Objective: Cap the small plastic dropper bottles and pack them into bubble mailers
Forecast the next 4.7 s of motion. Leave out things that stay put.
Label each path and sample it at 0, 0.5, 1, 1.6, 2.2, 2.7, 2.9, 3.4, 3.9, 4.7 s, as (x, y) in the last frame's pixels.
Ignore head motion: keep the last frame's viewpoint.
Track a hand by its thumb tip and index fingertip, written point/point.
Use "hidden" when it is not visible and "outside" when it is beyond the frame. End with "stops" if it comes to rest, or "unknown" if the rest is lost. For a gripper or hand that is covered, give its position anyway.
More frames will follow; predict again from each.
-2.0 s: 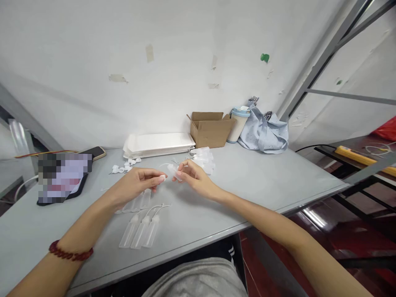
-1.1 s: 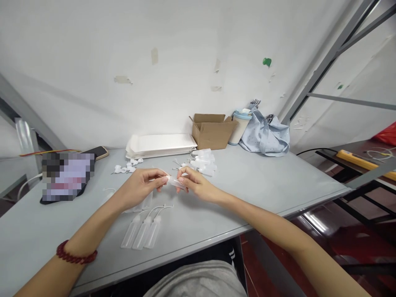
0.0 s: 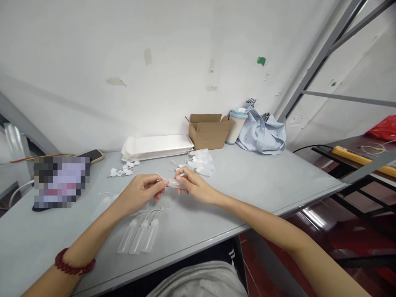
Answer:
small translucent dropper bottle: (175, 185) (177, 183) (178, 184) (180, 184) (194, 161) (195, 163) (195, 163) (195, 163) hidden hidden
small translucent dropper bottle: (149, 237) (149, 237) (149, 237) (149, 237) (149, 237) (149, 237) (148, 237) (165, 210) (177, 183) (176, 182)
small white bottle cap: (168, 183) (169, 182) (170, 184) (172, 183) (187, 158) hidden hidden hidden hidden hidden
small white bottle cap: hidden hidden hidden hidden (130, 172) (134, 177) (135, 177) (151, 172) (163, 177) (165, 180)
left hand: (169, 181)/(163, 195) (173, 183)/(170, 191) (173, 184)/(165, 197) (174, 186)/(175, 185) (130, 175)/(131, 172) (133, 178)/(136, 177) (136, 177)/(138, 177) (155, 174)/(150, 170) (163, 177)/(165, 175) (168, 181)/(166, 178)
right hand: (175, 178)/(176, 181) (176, 176)/(185, 187) (176, 178)/(180, 187) (178, 176)/(182, 190) (192, 163)/(191, 158) (164, 231)/(152, 219) (158, 252)/(144, 238) (160, 224)/(165, 216) (176, 187)/(182, 181) (176, 179)/(180, 180)

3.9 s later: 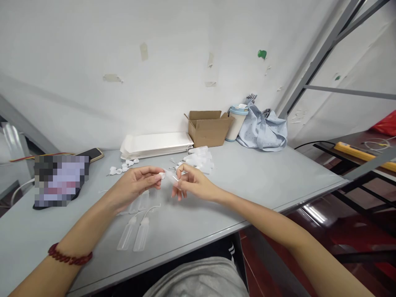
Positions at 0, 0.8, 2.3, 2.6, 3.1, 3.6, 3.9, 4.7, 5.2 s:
small white bottle cap: (162, 175) (164, 178) (166, 177) (167, 178) (168, 180) (169, 182) (170, 185) stops
left hand: (162, 175)/(164, 173) (166, 179)/(165, 176) (169, 178)/(169, 183) (169, 176)/(165, 190) (171, 181)/(168, 190) (171, 182)/(166, 197) (172, 187)/(165, 198) (175, 185)/(164, 200) (174, 188)/(171, 188)
right hand: (175, 185)/(180, 179) (174, 177)/(179, 177) (174, 172)/(180, 183) (174, 179)/(175, 182) (175, 173)/(186, 185) (175, 181)/(173, 180) (176, 174)/(187, 185) (176, 174)/(185, 186) (175, 173)/(190, 181)

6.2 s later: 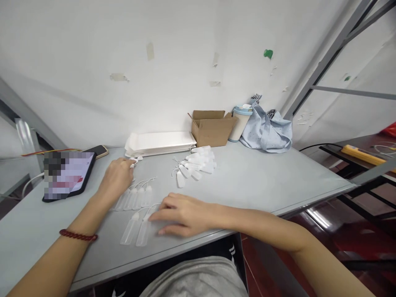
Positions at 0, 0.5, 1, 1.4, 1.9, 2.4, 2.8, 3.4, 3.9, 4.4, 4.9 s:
small translucent dropper bottle: (144, 230) (143, 230) (155, 223) (174, 181) (176, 180) (174, 182) (175, 179) (175, 184) (177, 182) stops
small white bottle cap: (132, 165) (139, 167) (149, 166) (152, 160) (168, 171) (170, 176) (167, 174) (169, 180) stops
left hand: (132, 166)/(135, 162) (140, 167)/(142, 164) (154, 167)/(153, 164) (155, 163)/(155, 161) (169, 171)/(169, 168) (172, 178)/(170, 177) (170, 176)/(167, 172) (172, 180)/(170, 183) (170, 176)/(171, 175) (172, 184)/(172, 183) (172, 180)/(171, 187)
right hand: (161, 233)/(152, 217) (151, 258)/(139, 234) (148, 252)/(152, 232) (170, 189)/(176, 186) (172, 182)/(180, 180) (171, 189)/(178, 184) (174, 182)/(180, 179) (175, 184)/(181, 180) (177, 179)/(183, 177) (176, 181)/(183, 179) (177, 177)/(183, 176)

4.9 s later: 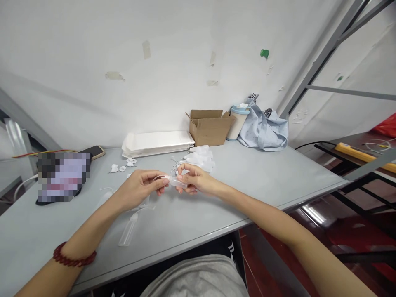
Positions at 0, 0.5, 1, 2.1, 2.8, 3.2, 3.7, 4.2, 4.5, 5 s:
small translucent dropper bottle: (177, 182) (177, 184) (174, 176) (177, 175) (178, 174) (178, 177) (180, 181) (180, 184) (182, 175) (193, 160)
small white bottle cap: (168, 179) (169, 181) (165, 175) (169, 177) (172, 177) (171, 180) (173, 183) (174, 185) (174, 173) (187, 157)
left hand: (170, 180)/(169, 187) (170, 180)/(171, 185) (169, 176)/(168, 179) (171, 179)/(169, 187) (174, 178)/(170, 192) (175, 182)/(166, 197) (175, 187)/(170, 196) (176, 191)/(171, 195) (163, 179)/(162, 173) (133, 177)/(136, 179)
right hand: (176, 177)/(182, 176) (176, 178)/(181, 177) (174, 177)/(174, 174) (179, 170)/(181, 174) (178, 173)/(177, 172) (178, 176)/(177, 178) (177, 171)/(192, 183) (176, 172)/(189, 183) (180, 165)/(186, 178) (189, 160)/(187, 154)

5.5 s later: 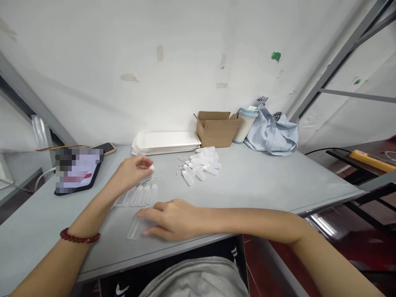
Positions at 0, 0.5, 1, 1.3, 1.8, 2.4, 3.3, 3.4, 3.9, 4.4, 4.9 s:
small translucent dropper bottle: (137, 225) (162, 193) (182, 172) (182, 177) (186, 181) (189, 181) (182, 173) stops
small white bottle cap: (152, 167) (152, 160) (172, 170) (174, 171) (178, 178) (180, 179) (174, 174) (174, 174) stops
left hand: (155, 170)/(152, 166) (158, 163)/(157, 159) (172, 170)/(172, 167) (175, 172)/(173, 168) (180, 180)/(178, 179) (182, 182)/(181, 185) (177, 177)/(170, 187) (178, 176)/(172, 184) (178, 172)/(171, 187) (179, 173)/(174, 185) (179, 173)/(175, 188)
right hand: (142, 237)/(137, 216) (161, 204)/(162, 199) (181, 179)/(182, 178) (182, 184)/(185, 179) (183, 186)/(187, 179) (187, 187)/(188, 179) (182, 168)/(190, 177) (183, 167)/(191, 176) (182, 169)/(186, 178) (182, 166)/(188, 176) (181, 172)/(183, 182)

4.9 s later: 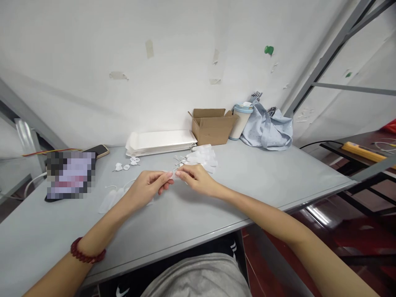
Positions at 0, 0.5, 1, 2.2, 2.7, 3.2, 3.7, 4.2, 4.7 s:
small translucent dropper bottle: (177, 175) (179, 177) (189, 163) (185, 168) hidden hidden hidden hidden hidden
small translucent dropper bottle: (149, 196) (149, 196) (149, 196) (149, 196) (149, 196) (149, 195) (165, 174) (173, 181) (176, 178)
small white bottle cap: (171, 175) (172, 177) (183, 159) hidden hidden hidden hidden hidden hidden
small white bottle cap: hidden hidden hidden (137, 166) (141, 169) (147, 164) (150, 161) (166, 170) (167, 173)
left hand: (174, 173)/(171, 188) (175, 179)/(174, 185) (132, 166)/(138, 161) (133, 171)/(141, 167) (140, 171)/(144, 172) (153, 166)/(148, 162) (151, 161)/(149, 157) (166, 170)/(164, 166) (168, 174)/(165, 173)
right hand: (176, 172)/(179, 182) (176, 169)/(184, 182) (188, 162)/(185, 159) (184, 172)/(182, 166) (174, 185)/(174, 180) (147, 196)/(161, 200) (167, 178)/(174, 183) (172, 183)/(173, 188) (173, 181)/(180, 184)

